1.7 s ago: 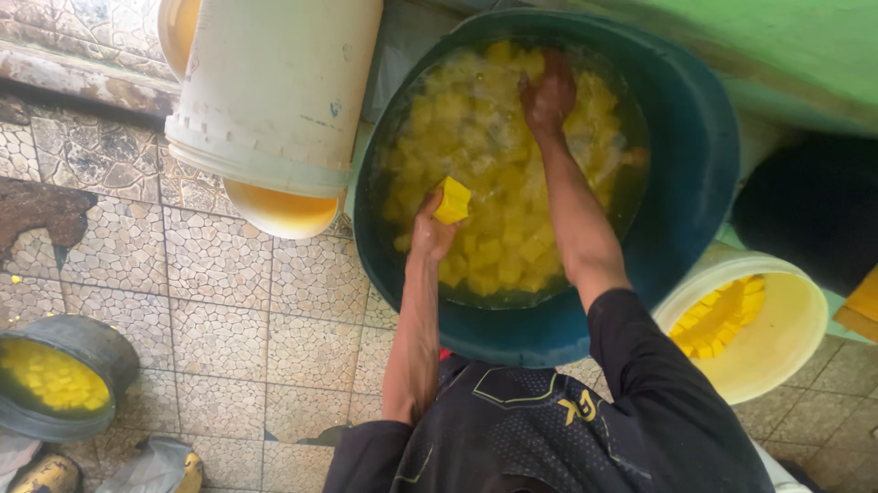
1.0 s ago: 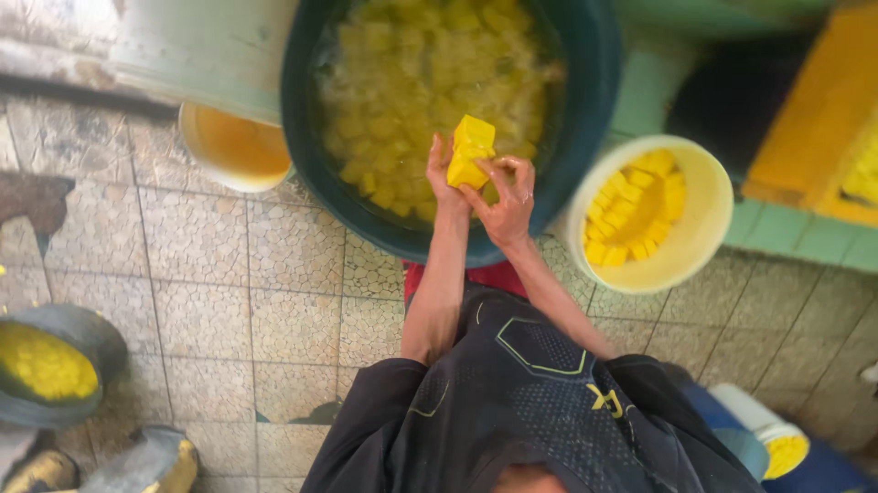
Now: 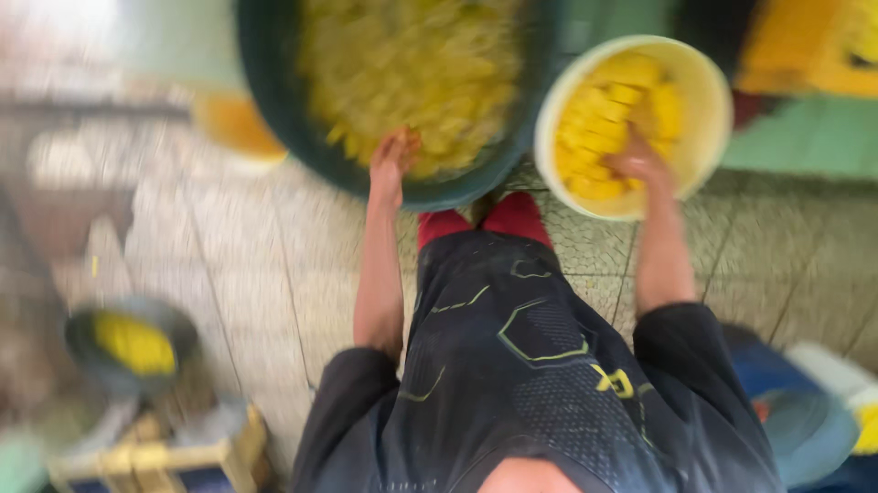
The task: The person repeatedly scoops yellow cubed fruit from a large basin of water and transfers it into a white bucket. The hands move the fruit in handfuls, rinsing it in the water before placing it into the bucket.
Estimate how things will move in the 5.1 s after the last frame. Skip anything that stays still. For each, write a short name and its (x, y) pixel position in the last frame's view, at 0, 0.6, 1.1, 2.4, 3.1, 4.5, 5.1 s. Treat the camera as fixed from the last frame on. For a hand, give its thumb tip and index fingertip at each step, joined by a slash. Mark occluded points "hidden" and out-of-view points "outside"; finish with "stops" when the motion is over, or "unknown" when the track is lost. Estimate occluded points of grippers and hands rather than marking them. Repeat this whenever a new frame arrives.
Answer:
handful of yellow cubes: hidden hidden (397, 133) (628, 131) hidden hidden hidden
yellow cube: hidden hidden hidden hidden hidden (474, 116) (607, 134)
yellow cube: hidden hidden hidden hidden hidden (402, 117) (541, 158)
left hand: (399, 137)/(406, 133) (384, 141)/(377, 127) (387, 131)/(380, 116) (634, 177)/(626, 147) (388, 137)/(379, 131) (401, 115)/(400, 101) (543, 160)/(547, 144)
right hand: (614, 151)/(643, 115) (405, 148)/(414, 131) (414, 150)/(425, 139) (633, 147)/(648, 108) (536, 106)/(537, 98) (477, 117)/(480, 96) (601, 136)/(619, 130)

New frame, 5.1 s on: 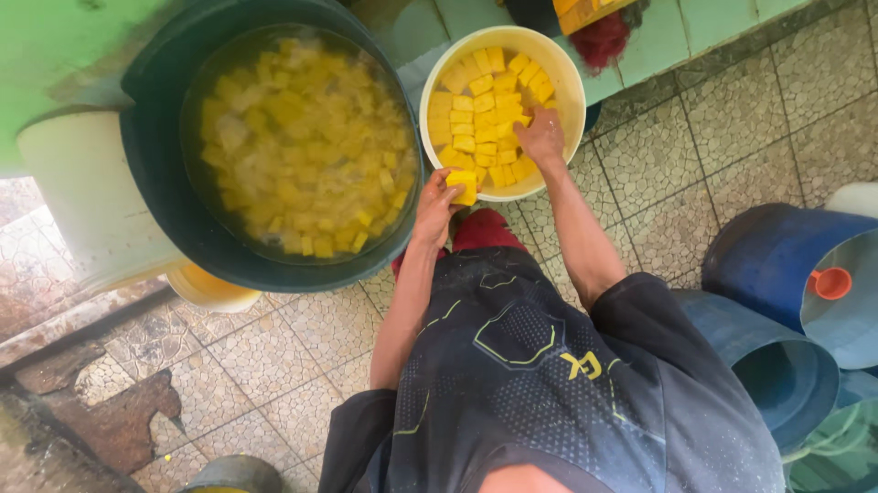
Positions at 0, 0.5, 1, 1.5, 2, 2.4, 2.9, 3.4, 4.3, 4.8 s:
yellow cube: (461, 186) (483, 164) (526, 126) (542, 119) (538, 119) (527, 113) hidden hidden hidden hidden
left hand: (463, 187)/(460, 171) (484, 163)/(477, 150) (506, 128)/(502, 117) (497, 106)/(486, 84) (508, 105)/(498, 103) (509, 102)/(498, 89) (326, 229)/(320, 225) (329, 229)/(316, 224) (343, 222)/(324, 212) (342, 223)/(323, 213)
right hand: (517, 131)/(531, 117) (524, 143)/(531, 132) (534, 121)/(524, 115) (545, 120)/(549, 106) (538, 118)/(547, 104) (525, 117)/(539, 104) (531, 83)/(528, 99) (364, 183)/(364, 177) (362, 199)/(356, 174) (371, 183)/(373, 174)

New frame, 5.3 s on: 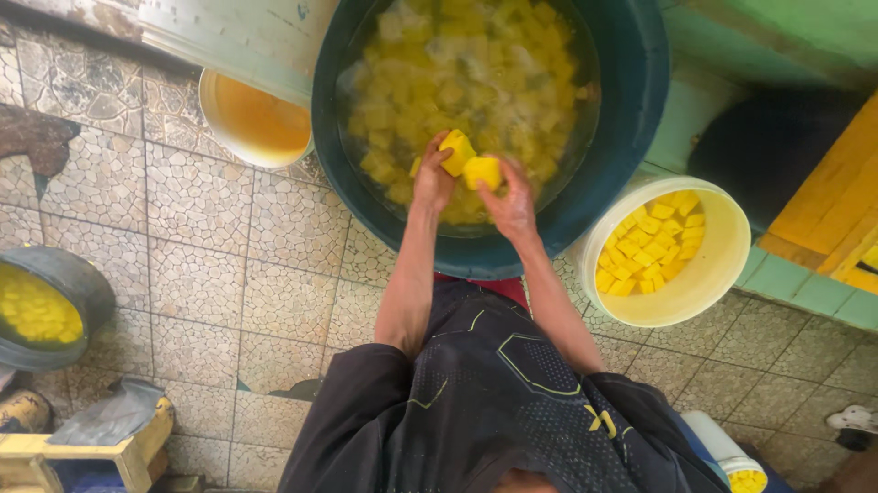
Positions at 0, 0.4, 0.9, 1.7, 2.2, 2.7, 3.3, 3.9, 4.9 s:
stack of yellow cubes: (464, 159) (436, 177) (439, 154) (588, 172) (610, 184) hidden hidden hidden hidden
stack of yellow cubes: hidden hidden hidden hidden hidden hidden hidden (411, 166) (386, 159)
left hand: (448, 149)/(449, 129) (416, 162)/(430, 146) (415, 143)/(431, 120) (544, 134)/(596, 126) (569, 177)/(577, 159) (376, 154)/(368, 145) (432, 149)/(428, 136) (392, 147)/(410, 145) (364, 156)/(376, 145)
right hand: (481, 181)/(491, 159) (469, 109)/(476, 99) (466, 128)/(479, 104) (575, 209)/(642, 166) (611, 184)/(644, 164) (635, 160)/(636, 153) (455, 126)/(460, 105) (392, 103)/(403, 75) (431, 97)/(438, 84)

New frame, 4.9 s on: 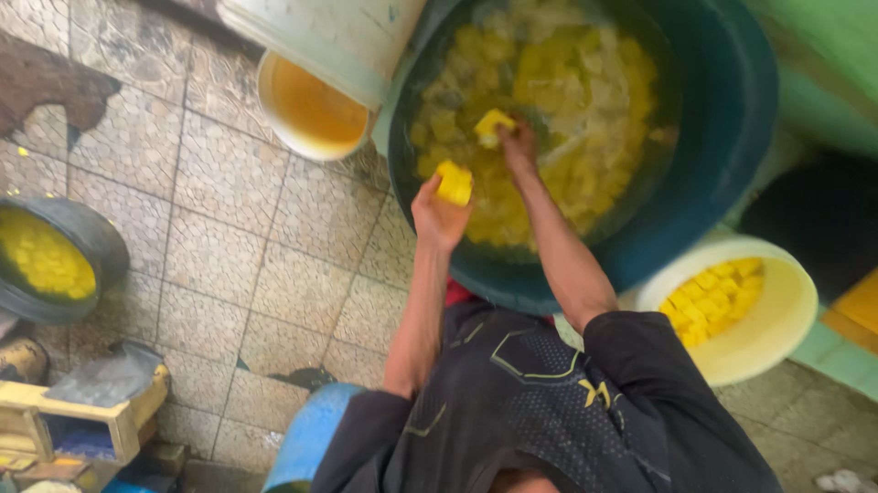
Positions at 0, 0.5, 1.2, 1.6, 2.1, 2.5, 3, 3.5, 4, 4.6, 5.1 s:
stack of yellow cubes: (454, 183) (565, 204) (676, 294) hidden hidden hidden hidden hidden hidden hidden hidden
stack of yellow cubes: hidden hidden hidden hidden hidden hidden (487, 169) (481, 161) (488, 167) (521, 195) (544, 208)
left hand: (433, 178)/(446, 168) (513, 173)/(561, 168) (643, 262)/(645, 237) (576, 239)/(580, 225) (437, 180)/(429, 173) (461, 172)/(449, 150) (480, 165)/(485, 150) (459, 150)/(478, 141) (468, 143)/(484, 139) (505, 186)/(518, 166) (497, 173)/(536, 164)
right hand: (496, 121)/(504, 109) (567, 246)/(592, 224) (669, 304)/(697, 276) (629, 308)/(632, 262) (578, 226)/(580, 213) (498, 190)/(520, 178) (517, 195)/(523, 173) (495, 79)/(513, 66) (530, 127)/(544, 113) (592, 90)/(617, 79) (542, 239)/(563, 198)

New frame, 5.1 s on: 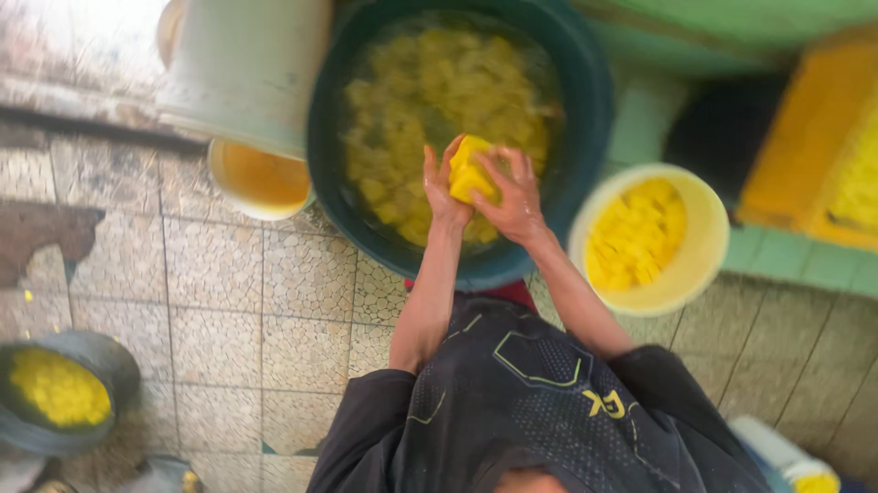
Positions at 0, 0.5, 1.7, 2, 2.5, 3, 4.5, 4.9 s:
stack of yellow cubes: (473, 170) (646, 223) hidden hidden hidden hidden hidden hidden
stack of yellow cubes: hidden hidden hidden (447, 184) (413, 201) (414, 200) (432, 188) (487, 233)
left hand: (427, 151)/(460, 135) (620, 196)/(621, 182) (448, 189)/(443, 175) (454, 184)/(437, 170) (391, 194)/(404, 185) (397, 198)/(405, 187) (407, 183)/(423, 169) (439, 207)/(486, 190)
right hand: (473, 195)/(481, 152) (668, 226)/(656, 218) (463, 184)/(478, 171) (473, 172)/(486, 166) (422, 138)/(412, 116) (395, 160)/(395, 135) (491, 191)/(496, 177) (477, 269)/(507, 224)

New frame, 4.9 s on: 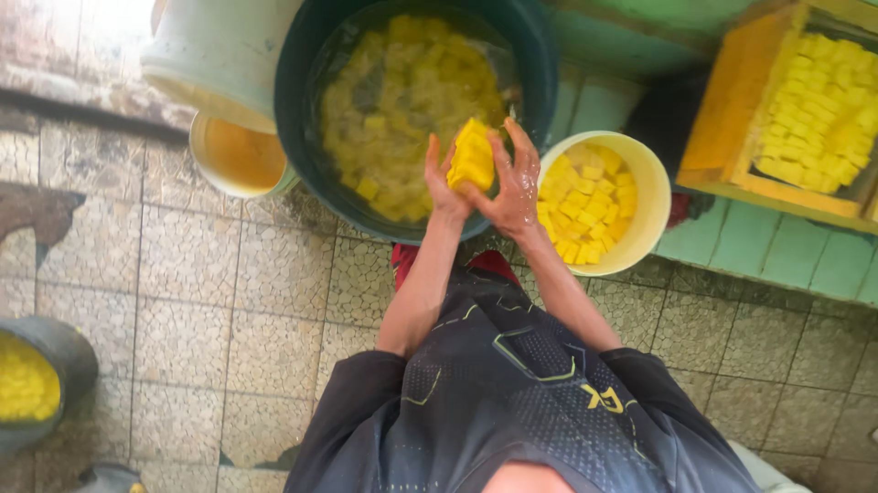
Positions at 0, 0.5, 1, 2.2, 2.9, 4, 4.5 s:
stack of yellow cubes: (472, 156) (627, 199) hidden hidden hidden hidden hidden
left hand: (427, 137)/(471, 122) (549, 162)/(564, 163) (439, 142)/(453, 142) (437, 164)/(429, 168) (439, 154)/(448, 152) (413, 141)/(434, 127) (434, 168)/(447, 158)
right hand: (463, 185)/(490, 135) (656, 190)/(631, 182) (622, 223)/(626, 205) (463, 201)/(471, 191) (494, 130)/(493, 110) (507, 71)/(518, 42) (501, 95)/(517, 67)

